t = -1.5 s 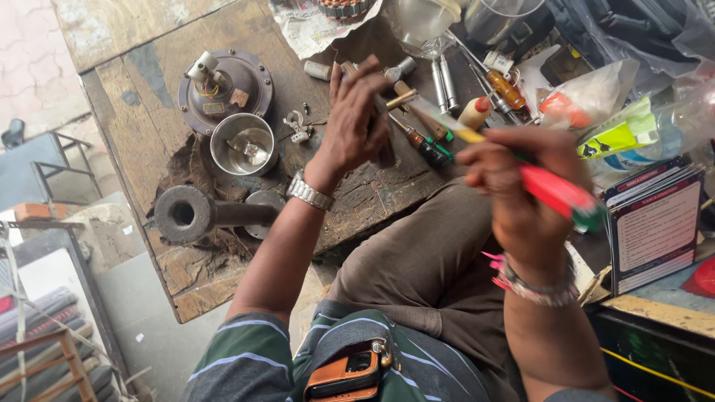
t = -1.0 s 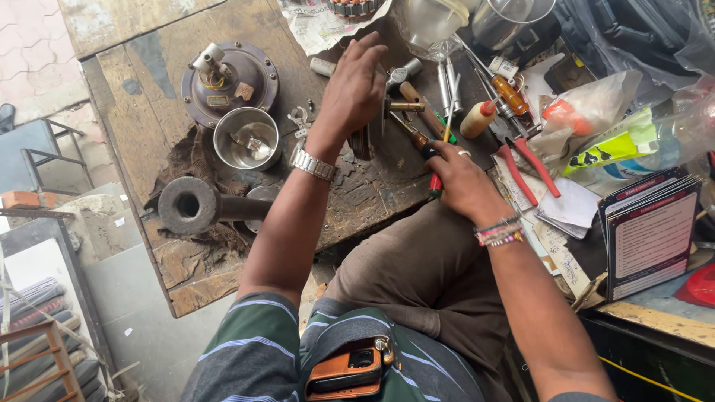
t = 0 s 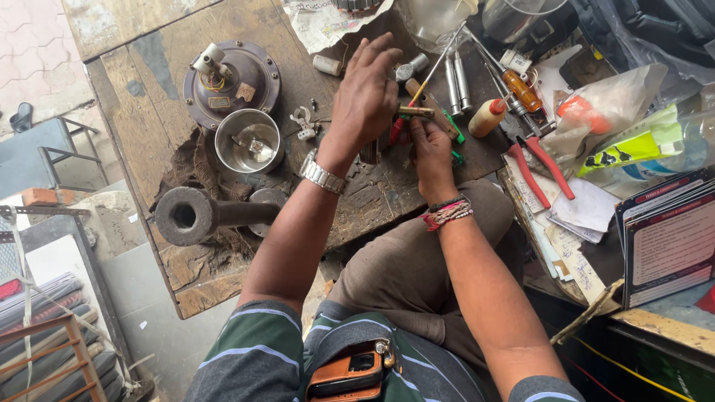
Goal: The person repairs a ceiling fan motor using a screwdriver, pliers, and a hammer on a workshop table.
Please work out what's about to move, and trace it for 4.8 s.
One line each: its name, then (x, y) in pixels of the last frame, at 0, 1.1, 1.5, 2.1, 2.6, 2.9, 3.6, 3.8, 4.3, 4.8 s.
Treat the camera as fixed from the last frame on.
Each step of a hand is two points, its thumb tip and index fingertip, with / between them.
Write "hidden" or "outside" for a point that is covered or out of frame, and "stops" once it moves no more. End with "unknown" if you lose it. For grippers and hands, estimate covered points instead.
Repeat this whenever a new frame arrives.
red-handled screwdriver with yellow collar: (419, 93) (419, 93) (419, 93) (419, 93) (438, 109) (446, 113) stops
ball-peen hammer with wooden handle: (422, 96) (422, 96) (422, 96) (422, 96) (422, 96) (421, 104) (460, 94) (476, 140) (457, 149) (496, 150)
small oil bottle with red cap: (486, 118) (486, 118) (486, 118) (486, 118) (486, 118) (506, 98) (507, 85) stops
left hand: (387, 79)/(396, 51) (394, 70)/(394, 58) (388, 65)/(392, 54) (391, 77)/(392, 67) (387, 85)/(388, 74) (388, 80)/(385, 46) (387, 74)/(386, 46) (384, 66)/(382, 43) (380, 60)/(380, 41) (367, 59)/(368, 39)
right hand: (414, 119)/(404, 124) (415, 130)/(419, 128) (372, 201)/(368, 194) (388, 157)/(388, 150) (439, 156)/(442, 137) (438, 132)/(433, 118) (444, 108)/(462, 91) (464, 141)/(461, 147) (466, 157)/(458, 161) (485, 155)/(473, 163)

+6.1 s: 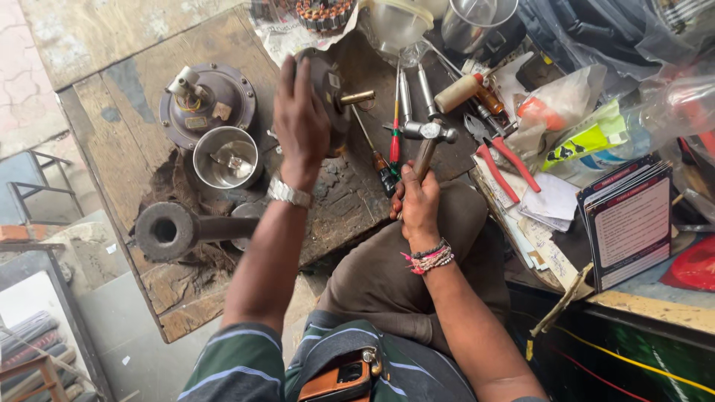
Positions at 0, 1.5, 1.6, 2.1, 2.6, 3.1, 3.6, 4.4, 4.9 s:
brown fan motor with bare brass shaft: (324, 103) (359, 121) (356, 119) (343, 119) (337, 114) (327, 110) (324, 111) (324, 118) (325, 122)
ball-peen hammer with wooden handle: (423, 157) (433, 158) (445, 153) (416, 154) (413, 146) (411, 134) (416, 134) (439, 171) (439, 171)
left hand: (311, 88)/(302, 60) (369, 87)/(355, 51) (358, 85)/(347, 51) (348, 85)/(340, 53) (337, 83)/(333, 52) (325, 77)/(321, 47) (320, 78)/(312, 48) (332, 83)/(323, 57) (331, 85)/(322, 59)
right hand: (405, 168)/(405, 165) (430, 164)/(424, 167) (449, 163)/(440, 163) (438, 162)/(425, 167) (424, 163)/(413, 167) (427, 154)/(418, 158) (423, 161)/(425, 164) (356, 129)/(359, 107) (344, 143)/(350, 141)

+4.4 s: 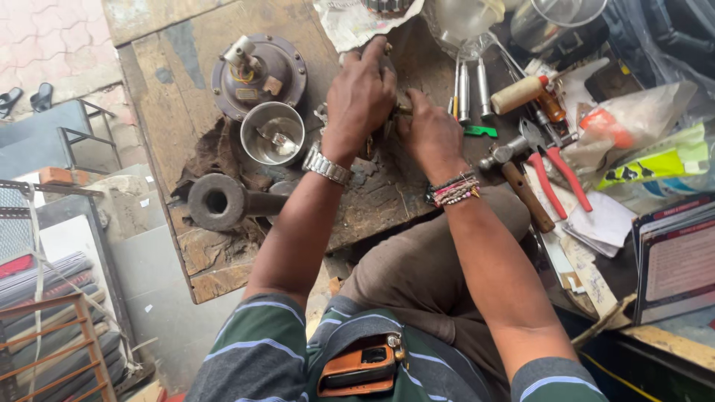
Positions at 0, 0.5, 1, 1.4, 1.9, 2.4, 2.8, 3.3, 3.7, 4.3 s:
brown fan motor with bare brass shaft: (372, 103) (372, 106) (370, 95) (365, 94) (368, 98) (363, 130) (386, 107) (387, 112) (386, 116) (377, 112)
red-handled screwdriver with yellow collar: (456, 103) (456, 103) (456, 103) (456, 103) (464, 106) (467, 113) stops
ball-peen hammer with wooden handle: (520, 182) (520, 182) (520, 182) (520, 182) (520, 182) (520, 182) (513, 181) (521, 177) (536, 168) (524, 155)
black-handled screwdriver: (442, 158) (442, 158) (442, 158) (433, 155) (458, 121) (457, 128) stops
left hand: (386, 66)/(381, 37) (385, 68)/(378, 39) (371, 48)/(368, 24) (366, 47)/(360, 23) (368, 50)/(360, 27) (363, 96)/(348, 68) (392, 99)/(382, 57) (399, 75)/(388, 56) (400, 75)/(387, 42) (384, 73)/(373, 47)
right hand: (401, 118)/(409, 95) (388, 131)/(394, 129) (361, 185)/(371, 180) (410, 202)/(410, 172) (462, 161)/(445, 140) (476, 146)/(479, 136) (512, 173)/(525, 157) (520, 186)/(528, 165) (535, 168)/(541, 155) (519, 154)/(503, 162)

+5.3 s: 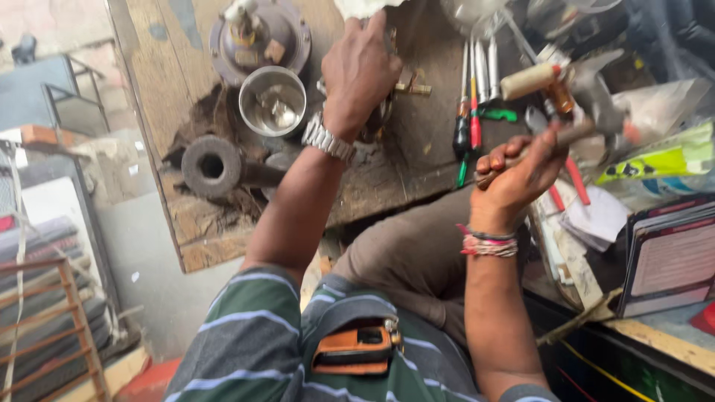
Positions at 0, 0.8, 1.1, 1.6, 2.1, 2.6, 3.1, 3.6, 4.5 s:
brown fan motor with bare brass shaft: (374, 87) (362, 89) (384, 75) (420, 89) (386, 89) (374, 76) (365, 78) (360, 78) (393, 86)
ball-peen hammer with wooden handle: (564, 138) (488, 143) (504, 136) (506, 145) (521, 156) (570, 135) (518, 116) (518, 80) (519, 85)
left hand: (389, 58)/(379, 21) (374, 63)/(354, 13) (396, 79)/(352, 38) (433, 98)/(408, 19) (381, 55)/(365, 24) (384, 44)/(376, 1) (370, 35)/(365, 2) (358, 38)/(351, 8) (403, 53)/(396, 22)
right hand: (534, 137)/(508, 148) (467, 143)/(472, 133) (472, 144)/(477, 137) (475, 144)/(482, 137) (474, 142)/(479, 135) (544, 142)/(527, 137) (498, 135)/(482, 145) (491, 131)/(477, 130) (481, 130)/(487, 123)

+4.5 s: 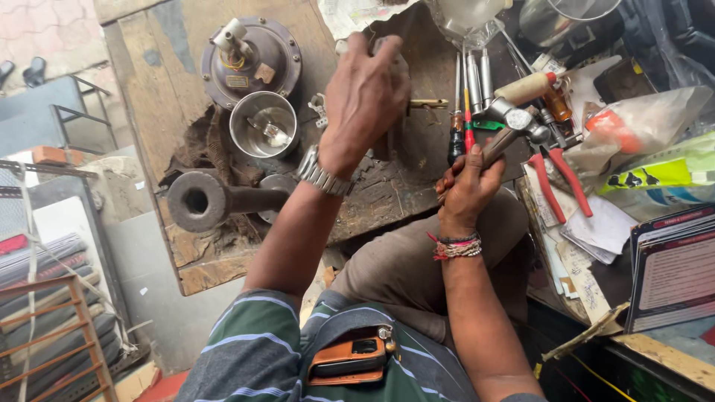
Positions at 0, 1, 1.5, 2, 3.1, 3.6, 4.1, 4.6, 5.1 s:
brown fan motor with bare brass shaft: (387, 103) (403, 96) (395, 83) (395, 81) (388, 80) (387, 78) (386, 79) (385, 79) (380, 73)
red-handled screwdriver with yellow collar: (467, 105) (467, 105) (467, 105) (487, 128) (482, 182) (464, 187) (466, 192) (461, 188) (460, 141)
ball-peen hammer with wooden handle: (498, 145) (579, 205) (542, 219) stops
left hand: (397, 70)/(390, 37) (426, 98)/(382, 24) (409, 64)/(399, 26) (421, 105)/(412, 33) (416, 113)/(406, 47) (416, 114)/(407, 47) (416, 115)/(408, 50) (417, 115)/(408, 50) (422, 85)/(415, 68)
right hand: (477, 147)/(484, 139) (501, 165)/(511, 151) (472, 154)/(475, 134) (488, 158)/(502, 142) (521, 218)/(547, 203) (507, 229)/(538, 213) (514, 234)/(540, 220) (510, 218)/(536, 206) (518, 144)/(539, 123)

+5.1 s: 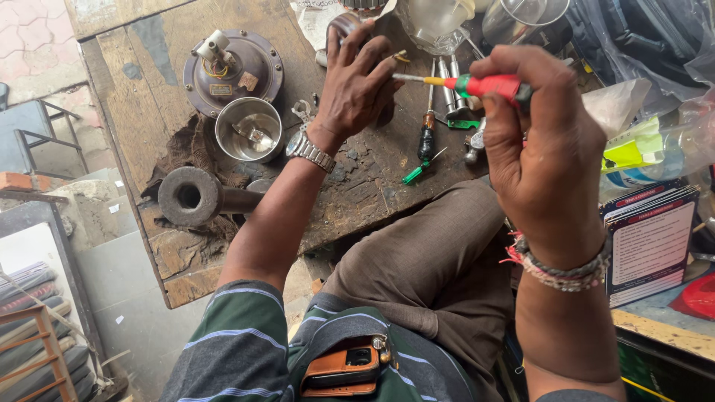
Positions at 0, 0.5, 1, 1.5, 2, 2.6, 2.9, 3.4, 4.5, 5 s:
brown fan motor with bare brass shaft: (363, 69) (360, 67) (362, 67) (359, 65) (358, 64) (357, 65) (359, 66) (354, 76) (383, 102) (380, 103)
red-handled screwdriver with yellow collar: (445, 83) (390, 93) (427, 50) (429, 34) (416, 40) (404, 41) (407, 48) (425, 112) (472, 177) (471, 182)
ball-peen hammer with wooden handle: (487, 143) (487, 143) (506, 157) (688, 131) (644, 86) (612, 78) (527, 135) (523, 145) stops
left hand: (401, 79)/(394, 65) (389, 70)/(392, 65) (390, 63)/(386, 58) (388, 56)/(384, 53) (385, 55)/(381, 51) (382, 53)/(379, 49) (378, 55)/(376, 47) (385, 72)/(379, 75) (397, 84)/(368, 63) (392, 87)/(375, 64)
right hand: (491, 90)/(506, 65) (527, 123)/(573, 66) (513, 170)/(518, 152) (608, 202)/(647, 168) (633, 139)/(641, 86) (590, 137)/(647, 80) (531, 159)/(537, 137) (502, 187)/(505, 135) (478, 198)/(481, 181) (481, 202)/(480, 187)

